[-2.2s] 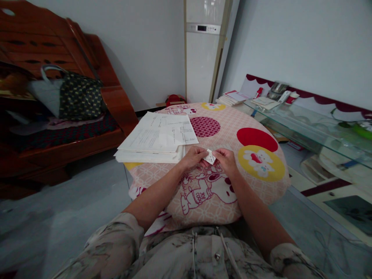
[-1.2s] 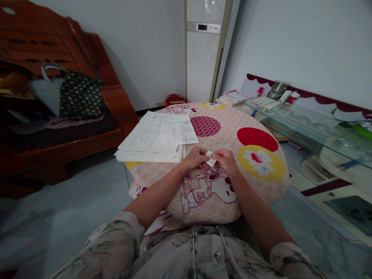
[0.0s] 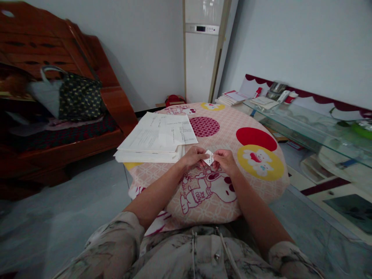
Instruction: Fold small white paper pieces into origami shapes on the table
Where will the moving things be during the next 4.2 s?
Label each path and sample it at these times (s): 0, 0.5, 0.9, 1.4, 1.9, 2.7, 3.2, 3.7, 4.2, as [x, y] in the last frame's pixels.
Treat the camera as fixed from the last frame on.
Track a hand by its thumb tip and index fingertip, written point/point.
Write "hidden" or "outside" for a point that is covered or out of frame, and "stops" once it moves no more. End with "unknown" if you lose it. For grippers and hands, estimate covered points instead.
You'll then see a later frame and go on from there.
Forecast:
small white folded origami paper: [209, 158] [207, 154] [209, 154] [209, 153] [209, 154] [211, 150] stops
left hand: [212, 157]/[209, 160] [208, 152]/[206, 156] [211, 153]/[207, 154] [208, 154]/[205, 151] [207, 150]/[207, 151] [210, 150]/[208, 150] [210, 151]/[209, 151] stops
right hand: [212, 157]/[213, 159] [211, 155]/[208, 152] [211, 154]/[210, 154] [212, 154]/[210, 150] [213, 153]/[211, 152] [215, 150]/[213, 148] [214, 150]/[213, 149] stops

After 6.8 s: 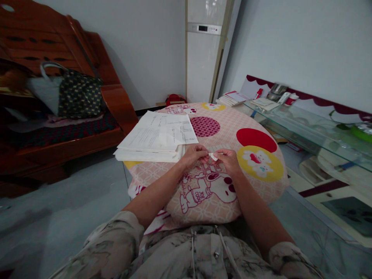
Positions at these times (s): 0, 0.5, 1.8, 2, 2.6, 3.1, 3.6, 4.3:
left hand: [209, 154]/[208, 154] [209, 154]/[207, 155] [214, 155]/[208, 161] [215, 155]/[208, 160] [210, 150]/[207, 158] [210, 146]/[209, 159] [211, 151]/[207, 157] [209, 148]/[208, 153]
right hand: [213, 154]/[214, 155] [213, 154]/[214, 156] [214, 152]/[219, 161] [214, 151]/[217, 161] [214, 151]/[213, 156] stops

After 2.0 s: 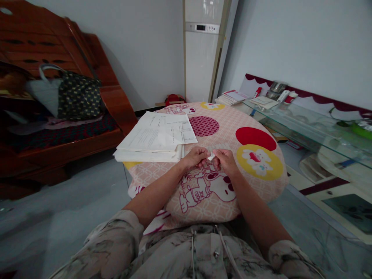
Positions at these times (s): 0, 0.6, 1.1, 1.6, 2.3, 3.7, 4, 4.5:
left hand: [213, 154]/[207, 160] [209, 149]/[206, 158] [208, 145]/[208, 158] [210, 151]/[206, 156] [208, 147]/[207, 152] [207, 153]/[206, 155] stops
right hand: [213, 150]/[216, 160] [213, 151]/[212, 155] [213, 149]/[211, 154] [213, 149]/[213, 153] [213, 151]/[211, 154] [210, 154]/[211, 157] [210, 154]/[211, 158] [209, 154]/[209, 149]

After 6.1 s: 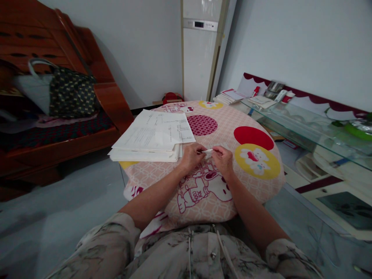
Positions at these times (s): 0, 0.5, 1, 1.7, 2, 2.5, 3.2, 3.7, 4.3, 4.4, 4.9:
small white folded origami paper: [208, 153] [209, 153] [208, 153] [209, 153] [208, 150] [210, 146] [210, 145] [210, 146] [206, 152] stops
left hand: [203, 154]/[207, 152] [205, 154]/[208, 153] [207, 154]/[207, 153] [203, 149]/[204, 150] [202, 146]/[200, 147] [199, 140]/[196, 143] [199, 139]/[196, 142] [199, 141]/[196, 142] [192, 150]/[196, 144] [192, 151]/[196, 145] [199, 149]/[200, 148]
right hand: [212, 152]/[210, 150] [214, 152]/[210, 150] [213, 152]/[209, 151] [215, 151]/[211, 149] [218, 148]/[215, 147] [223, 146]/[220, 145] [224, 145]/[223, 145] [222, 146]/[220, 145] [219, 153]/[216, 147] [218, 152]/[216, 148] [213, 151]/[212, 150]

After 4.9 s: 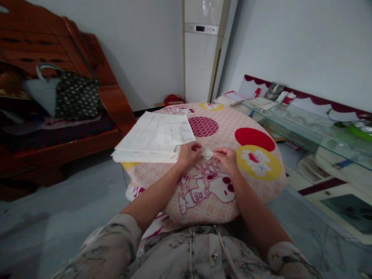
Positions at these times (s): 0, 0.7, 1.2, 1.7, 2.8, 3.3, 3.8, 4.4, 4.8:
left hand: [201, 150]/[201, 149] [205, 154]/[206, 151] [204, 154]/[206, 152] [204, 157]/[206, 151] [200, 156]/[203, 148] [206, 153]/[206, 151] [204, 153]/[204, 152] [202, 153]/[203, 152] [201, 150]/[202, 148]

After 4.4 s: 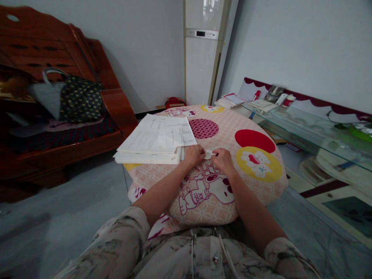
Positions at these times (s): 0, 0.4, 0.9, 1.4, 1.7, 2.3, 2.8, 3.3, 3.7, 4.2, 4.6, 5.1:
small white folded origami paper: [209, 155] [208, 154] [208, 154] [207, 154] [207, 154] [206, 152] [204, 152] [205, 152] [204, 154] [224, 137] [233, 131] [236, 128]
left hand: [203, 154]/[203, 154] [201, 152]/[202, 150] [201, 150]/[203, 148] [195, 151]/[200, 151] [194, 151]/[199, 151] [192, 149]/[199, 150] [197, 147]/[200, 147] [203, 147]/[203, 149] [199, 148]/[201, 149] [197, 149]/[200, 148] [199, 151]/[202, 149] [199, 152]/[202, 150]
right hand: [214, 156]/[211, 153] [212, 156]/[210, 154] [211, 155]/[210, 151] [214, 156]/[212, 156] [215, 155]/[213, 149] [215, 154]/[213, 156] [213, 155]/[210, 157] [212, 155]/[209, 158] [211, 155]/[208, 158] [231, 142]/[227, 144] [240, 134]/[237, 135] [238, 130]/[238, 133]

